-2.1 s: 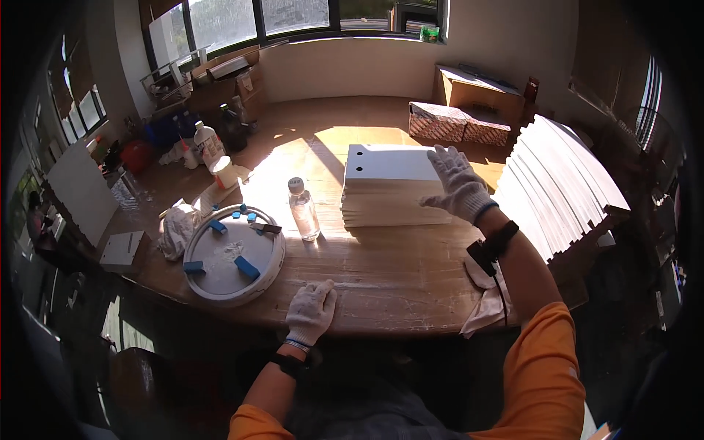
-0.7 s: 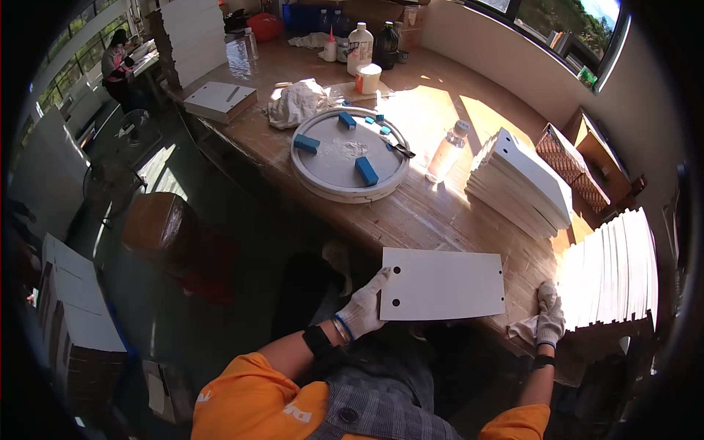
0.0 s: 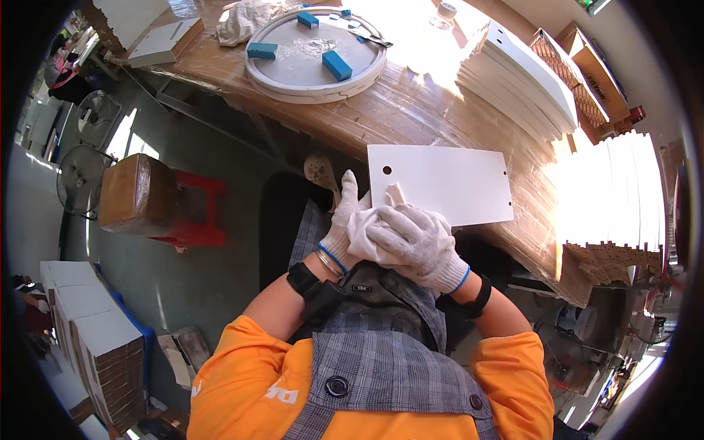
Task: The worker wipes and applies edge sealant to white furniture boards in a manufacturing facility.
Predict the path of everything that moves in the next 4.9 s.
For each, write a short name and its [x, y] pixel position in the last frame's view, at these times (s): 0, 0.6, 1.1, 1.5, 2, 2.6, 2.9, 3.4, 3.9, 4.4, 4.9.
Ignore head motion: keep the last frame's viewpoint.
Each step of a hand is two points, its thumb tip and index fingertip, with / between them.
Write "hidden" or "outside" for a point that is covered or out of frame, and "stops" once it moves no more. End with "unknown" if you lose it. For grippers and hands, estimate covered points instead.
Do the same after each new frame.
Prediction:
white furniture board: [440, 185] [443, 184] [440, 187] [481, 176] [456, 211] [450, 209] [443, 207] [426, 200] [400, 194] [393, 192] [396, 178]
white wiping rag: [380, 229] [400, 200] [542, 220] [489, 194] [581, 195] [539, 194] [533, 192] [545, 203] stops
large blue block: [337, 65] [337, 65] [337, 65] [337, 65] [337, 65] [337, 65] [337, 65] [337, 65] [341, 64] [428, 111] [502, 138]
left hand: [348, 172]/[400, 179] [372, 185]/[388, 183] [373, 176]/[382, 174] [418, 217]/[422, 192] [392, 230]/[418, 219] [379, 217]/[360, 171] [377, 214]/[380, 209] [386, 206]/[394, 201] [354, 209]/[367, 204] [347, 208]/[358, 198] [339, 211]/[347, 197]
right hand: [390, 259]/[372, 227] [387, 220]/[386, 174] [555, 202]/[566, 197] [457, 227]/[495, 164] [582, 196]/[590, 182] [528, 191]/[545, 176] [529, 190]/[551, 172] [404, 121]/[415, 102] [347, 80]/[362, 66] [439, 127]/[434, 109] [504, 141]/[510, 134]

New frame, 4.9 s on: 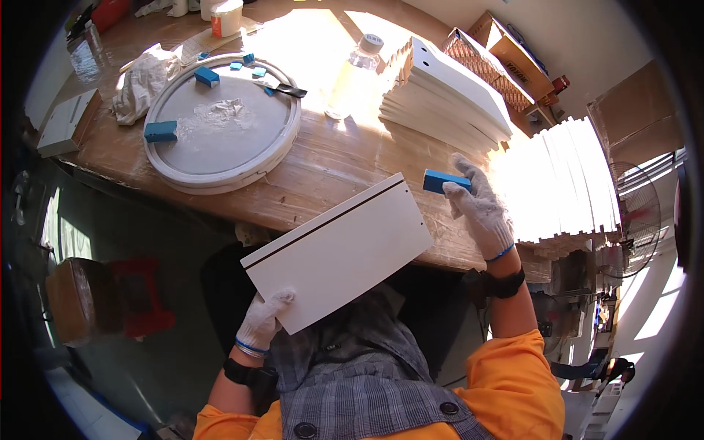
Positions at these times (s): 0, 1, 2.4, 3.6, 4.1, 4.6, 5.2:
large blue block: [447, 183] hidden [426, 181] [424, 186] [424, 182] [467, 188] [451, 257]

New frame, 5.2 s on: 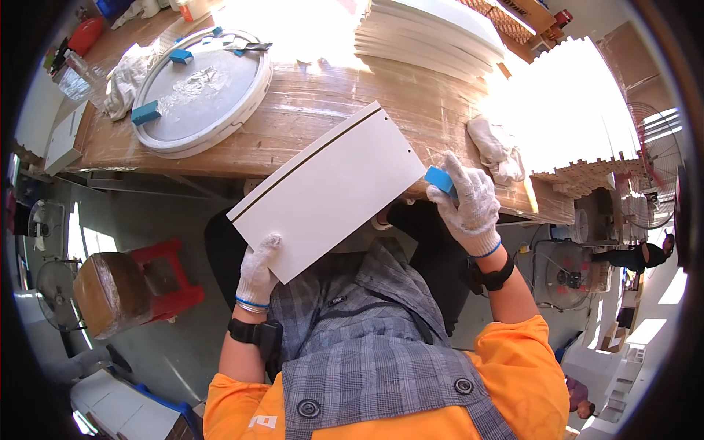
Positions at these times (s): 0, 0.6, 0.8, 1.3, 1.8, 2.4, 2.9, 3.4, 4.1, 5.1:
white furniture board: [329, 190] [329, 190] [328, 190] [327, 193] [327, 195] [347, 215] [355, 220] [359, 219] [391, 238] [377, 223]
large blue block: [441, 181] [427, 191] [441, 180] [421, 192] [484, 181] [402, 342] [413, 347] [414, 355] [524, 248] [514, 214]
left hand: [273, 237]/[279, 221] [274, 237]/[277, 220] [274, 237]/[277, 221] [274, 241]/[276, 223] [269, 231]/[285, 215] [325, 242]/[327, 227] [343, 249]/[340, 231] [348, 250]/[343, 235] [333, 295]/[357, 275] [314, 282]/[318, 241]
right hand: [433, 190]/[448, 154] [421, 202]/[429, 172] [434, 189]/[446, 160] [416, 202]/[426, 170] [476, 182]/[497, 149] [386, 331]/[401, 296] [399, 334]/[409, 316] [395, 340]/[409, 316] [539, 254]/[544, 217] [529, 211]/[528, 191]

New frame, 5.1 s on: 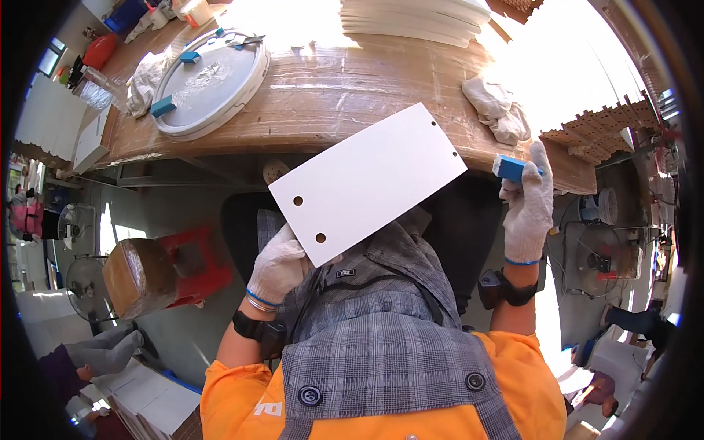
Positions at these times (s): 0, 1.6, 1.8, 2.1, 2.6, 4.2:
white furniture board: [371, 183] [505, 1] [595, 24] hidden [670, 191] [624, 129]
large blue block: [516, 169] hidden hidden hidden [225, 79] [225, 79]
left hand: [308, 240]/[316, 203] [416, 116]/[409, 81] [510, 108]/[520, 60] [605, 179]/[657, 179] [417, 121]/[448, 80] [377, 109]/[371, 86]
right hand: [531, 163]/[532, 146] [476, 166]/[499, 77] [580, 146]/[593, 69] [666, 202]/[666, 186] [667, 230]/[665, 220] [631, 133]/[618, 141]

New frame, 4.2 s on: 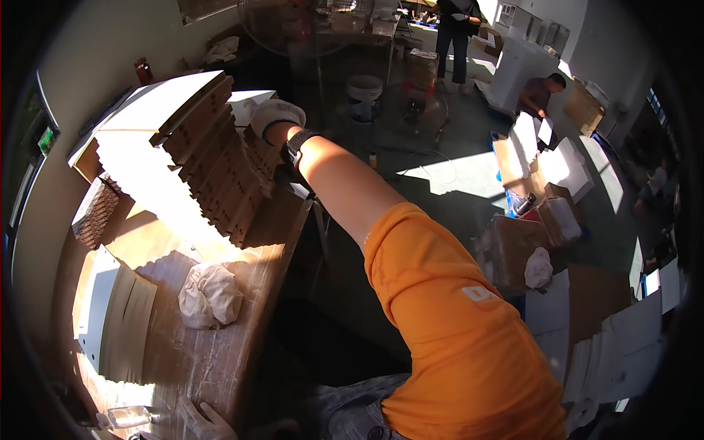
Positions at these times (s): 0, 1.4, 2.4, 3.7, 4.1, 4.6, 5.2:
white furniture board: [97, 308] [106, 315] outside [202, 423] [206, 427] outside outside
white wiping rag: [210, 296] hidden [160, 402] [204, 365] [206, 367] outside [188, 400]
left hand: [203, 405]/[185, 398] [207, 397]/[180, 396] outside [192, 426]/[178, 410] [201, 429]/[179, 417] outside outside
right hand: [253, 97]/[265, 113] [122, 311]/[107, 303] [188, 386]/[153, 367] [211, 385]/[203, 385] [213, 387]/[200, 388] outside [177, 387]/[162, 368]

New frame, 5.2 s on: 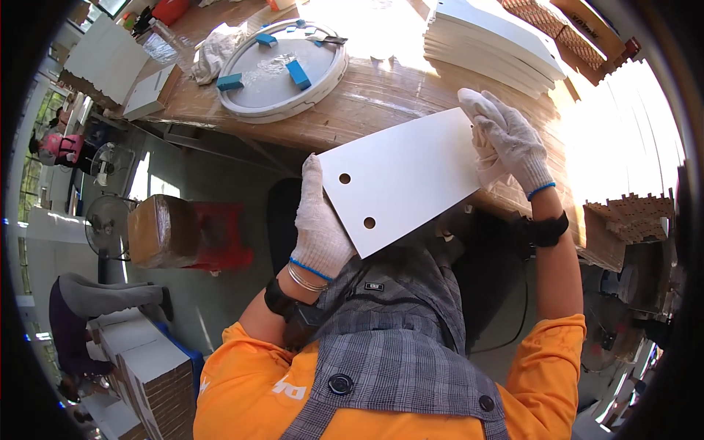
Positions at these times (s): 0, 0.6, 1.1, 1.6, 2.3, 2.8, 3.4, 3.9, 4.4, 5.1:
white furniture board: [405, 179] [408, 185] [410, 171] [410, 150] [396, 189] [397, 204] [403, 189] [404, 188] [393, 193] [413, 197]
white wiping rag: [486, 137] [469, 126] [390, 218] [467, 165] [547, 106] [455, 134] [520, 150] [516, 149] [517, 161] hidden
large blue block: [298, 74] [298, 74] [298, 74] [298, 74] [298, 74] [298, 74] [298, 74] [298, 74] [295, 74] [475, 147]
left hand: [311, 157]/[360, 151] [362, 168]/[390, 171] [352, 162]/[382, 164] [390, 164]/[393, 141] [379, 231]/[398, 201] [351, 235]/[358, 216] [348, 223]/[338, 194] [335, 227]/[348, 204] [335, 205]/[359, 203] [372, 204]/[392, 198]
right hand: [478, 117]/[481, 97] [461, 133]/[457, 107] [413, 201]/[391, 164] [484, 129]/[481, 109] [558, 85]/[554, 70] [453, 144]/[463, 110] [522, 142]/[535, 116] [511, 148]/[527, 120] [291, 85]/[316, 62] [499, 141]/[477, 138]

